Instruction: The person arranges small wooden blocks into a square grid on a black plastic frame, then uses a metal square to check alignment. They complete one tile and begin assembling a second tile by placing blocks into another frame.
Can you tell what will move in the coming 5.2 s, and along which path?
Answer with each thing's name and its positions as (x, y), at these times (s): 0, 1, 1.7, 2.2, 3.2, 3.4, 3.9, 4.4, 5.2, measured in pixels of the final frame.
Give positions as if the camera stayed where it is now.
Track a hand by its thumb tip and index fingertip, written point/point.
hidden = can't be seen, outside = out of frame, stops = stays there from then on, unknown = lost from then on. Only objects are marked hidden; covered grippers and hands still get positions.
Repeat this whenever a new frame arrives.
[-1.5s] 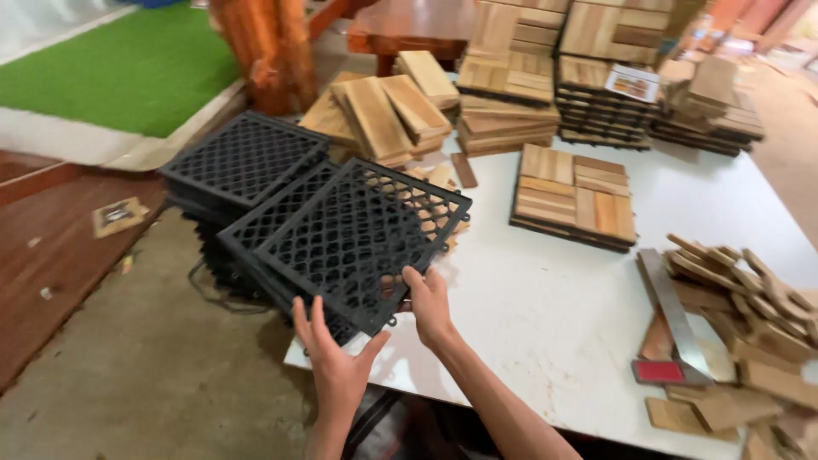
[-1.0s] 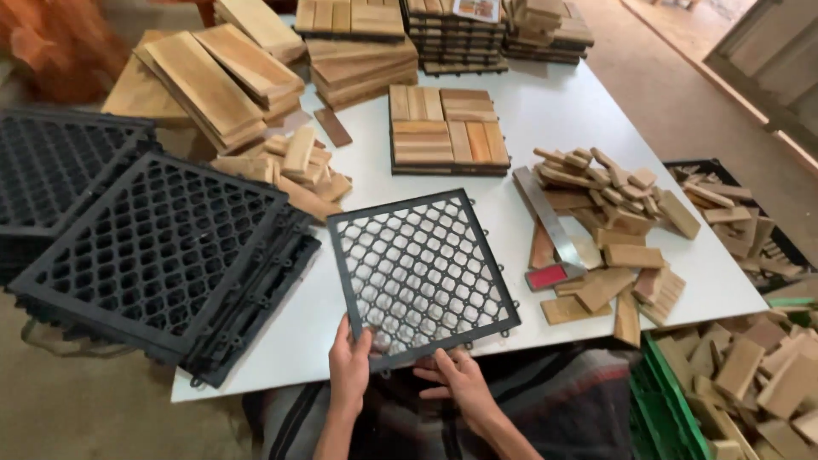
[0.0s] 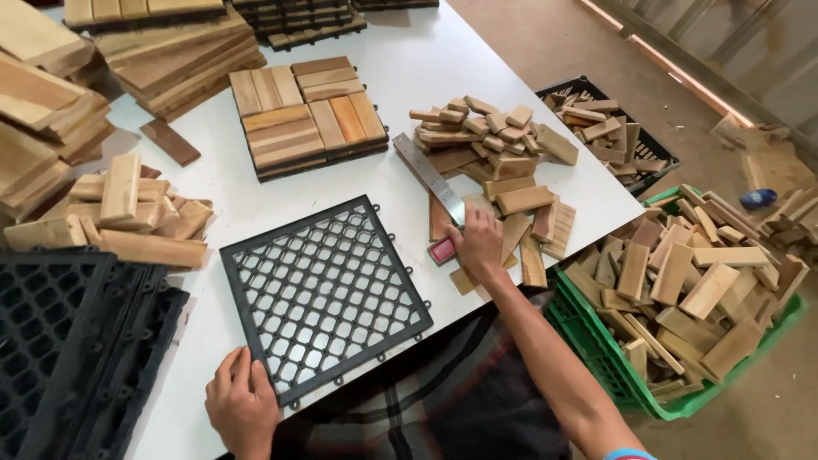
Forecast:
metal try square with red handle: (437, 194) (604, 244) (624, 274) (653, 278) (662, 299) stops
cross-striped wooden block: (559, 230) (559, 230) (559, 230) (559, 230) (559, 230) (559, 230) (555, 231) (560, 230) (431, 302)
tan wooden block: (513, 234) (513, 234) (513, 234) (513, 234) (513, 234) (513, 234) (510, 235) (512, 245) (415, 309)
left hand: (253, 364)/(246, 352) (250, 359)/(242, 352) (249, 364)/(240, 354) (258, 357)/(246, 352) (379, 313)/(367, 294) (485, 287)/(480, 260) (500, 255)/(502, 241) (491, 233)/(497, 252) (432, 308)/(413, 308)
right hand: (445, 227)/(466, 203) (615, 265)/(620, 266) (638, 298)/(639, 308) (657, 310)/(670, 299) (506, 244)/(522, 225) (530, 237)/(562, 223) (541, 244)/(557, 229) (561, 247)/(588, 230) (436, 304)/(426, 279)

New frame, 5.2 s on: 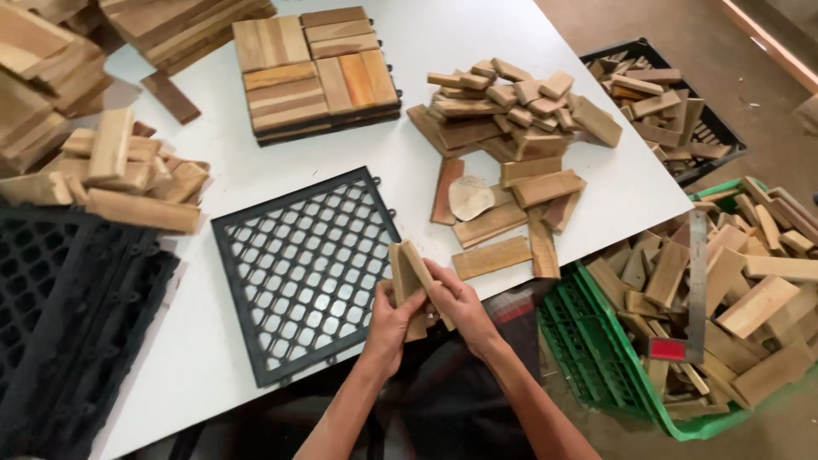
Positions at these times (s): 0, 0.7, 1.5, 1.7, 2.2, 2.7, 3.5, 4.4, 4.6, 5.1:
cross-striped wooden block: (428, 281) (372, 284) (293, 359) (291, 360) (292, 341) stops
tan wooden block: (405, 289) (285, 339) (208, 356) (205, 356) (256, 341) (279, 316) (284, 323) (281, 307) stops
pale yellow wooden block: (492, 257) (492, 257) (492, 257) (492, 257) (492, 257) (492, 257) (492, 257) (469, 241) (459, 248) (326, 307)
left hand: (425, 289)/(406, 286) (267, 318)/(292, 328) (175, 343)/(219, 344) (166, 344)/(217, 339) (234, 334)/(247, 340) (231, 334)/(226, 319) (252, 346)/(234, 326) (259, 318)/(244, 302) (257, 321)/(242, 305) (313, 316)/(315, 308)
right hand: (431, 285)/(424, 256) (373, 306)/(366, 282) (279, 386)/(266, 348) (268, 396)/(261, 351) (278, 344)/(274, 301) (312, 288)/(305, 292) (294, 321)/(300, 291) (489, 240)/(498, 265) (478, 236)/(470, 267) (342, 319)/(338, 336)

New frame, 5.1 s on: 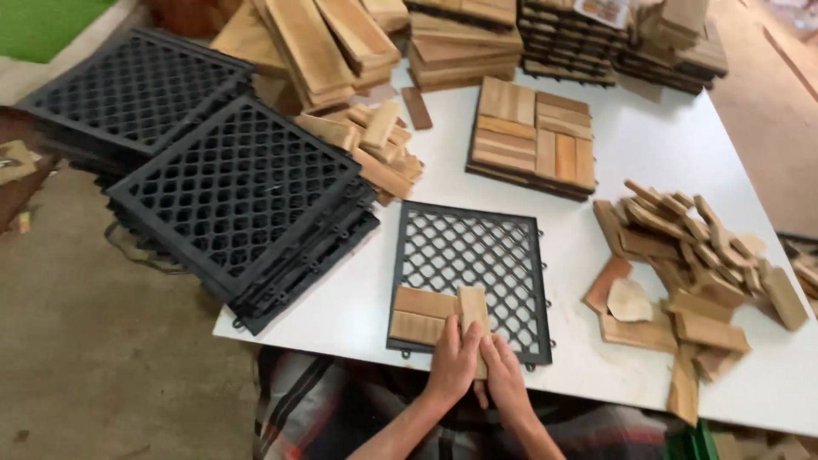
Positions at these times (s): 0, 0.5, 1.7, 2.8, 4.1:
pale yellow wooden block: (474, 322) (376, 133) (373, 119) stops
round sandpaper disc: (630, 300) (630, 300) (661, 309) (659, 316) (659, 316)
wooden block with reddish face: (607, 284) (607, 284) (615, 275) (602, 309) (445, 270)
left hand: (478, 324)/(468, 318) (375, 167)/(368, 183) (607, 308)/(616, 271) (587, 319)/(588, 318) (419, 266)/(404, 252)
right hand: (489, 339)/(476, 351) (404, 154)/(397, 176) (694, 328)/(673, 328) (625, 317)/(610, 329) (476, 262)/(475, 260)

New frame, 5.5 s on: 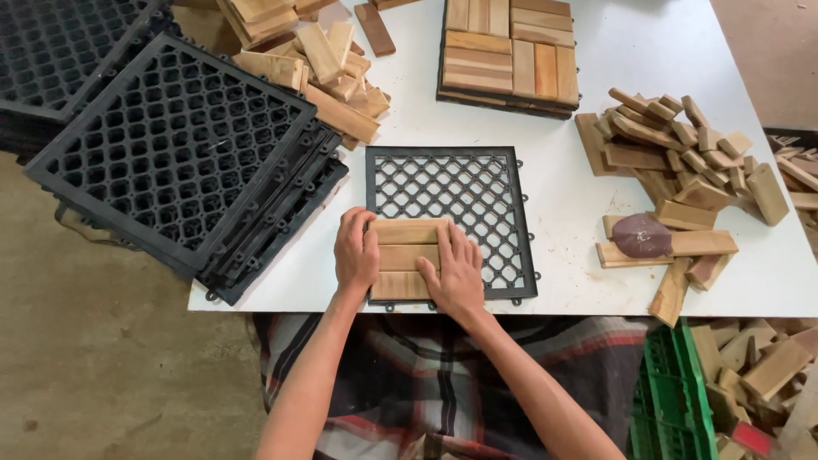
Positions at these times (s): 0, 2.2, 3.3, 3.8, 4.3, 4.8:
dark streaked wooden block: hidden (636, 170) (627, 167) (630, 162) (607, 191) (601, 196)
left hand: (369, 233)/(376, 220) (504, 213)/(499, 191) (626, 168)/(613, 157) (626, 151)/(612, 140) (623, 158)/(605, 138) (616, 163)/(604, 146)
right hand: (419, 259)/(440, 227) (722, 162)/(743, 150) (714, 152)/(691, 166) (641, 75)/(641, 79) (633, 110)/(624, 118) (631, 160)/(648, 167)

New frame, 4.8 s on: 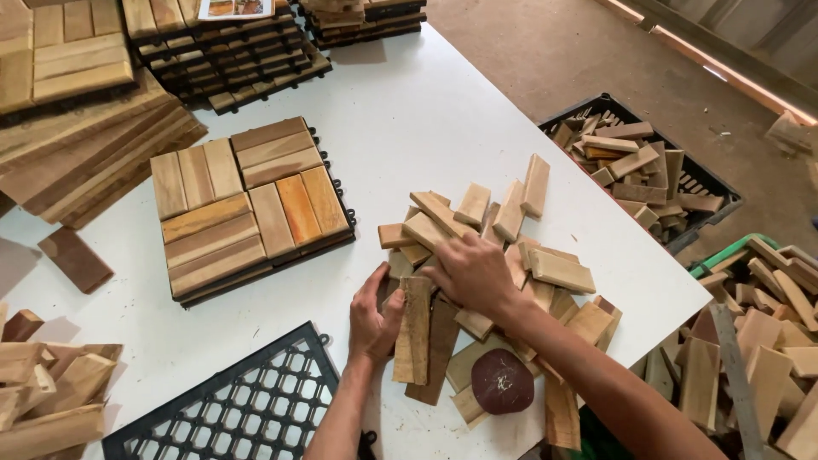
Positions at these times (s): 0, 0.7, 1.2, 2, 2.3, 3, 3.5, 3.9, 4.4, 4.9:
dark streaked wooden block: (413, 330) (414, 330) (408, 326) (408, 384) hidden hidden hidden hidden hidden hidden
light brown wooden block: (444, 220) (493, 241) (466, 277) (406, 376) outside outside outside outside outside outside
left hand: (402, 294)/(390, 266) (400, 293)/(390, 266) (398, 301)/(384, 274) (377, 359)/(369, 347) (389, 398)/(349, 372) outside outside outside outside outside
right hand: (421, 272)/(446, 266) (497, 234)/(492, 221) (458, 294)/(473, 257) (421, 380)/(441, 333) outside/(415, 428) outside outside outside outside outside

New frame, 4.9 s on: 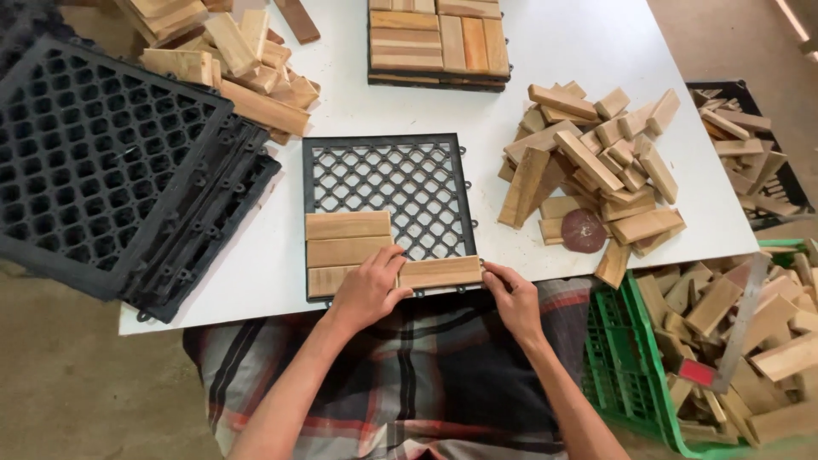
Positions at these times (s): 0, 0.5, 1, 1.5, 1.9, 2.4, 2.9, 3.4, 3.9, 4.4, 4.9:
beige wooden block: (588, 161) (588, 161) (588, 161) (588, 161) (588, 161) (588, 161) (588, 161) (588, 161) (588, 161) (576, 156) (565, 199)
left hand: (411, 294)/(404, 264) (413, 293)/(407, 261) (413, 293)/(408, 262) (420, 295)/(412, 266) (408, 297)/(401, 270) (353, 297)/(349, 276) (344, 295)/(332, 275) (325, 279)/(304, 249) (318, 271)/(306, 248) (337, 249)/(328, 231) (555, 219)/(516, 180)
right hand: (483, 276)/(483, 264) (484, 272)/(477, 273) (479, 278)/(474, 272) (480, 285)/(487, 274) (436, 295)/(441, 261) (435, 289)/(436, 253) (432, 287)/(435, 251) (381, 288)/(394, 240) (444, 242)/(466, 203) (573, 184)/(594, 161) (598, 209)/(587, 205)

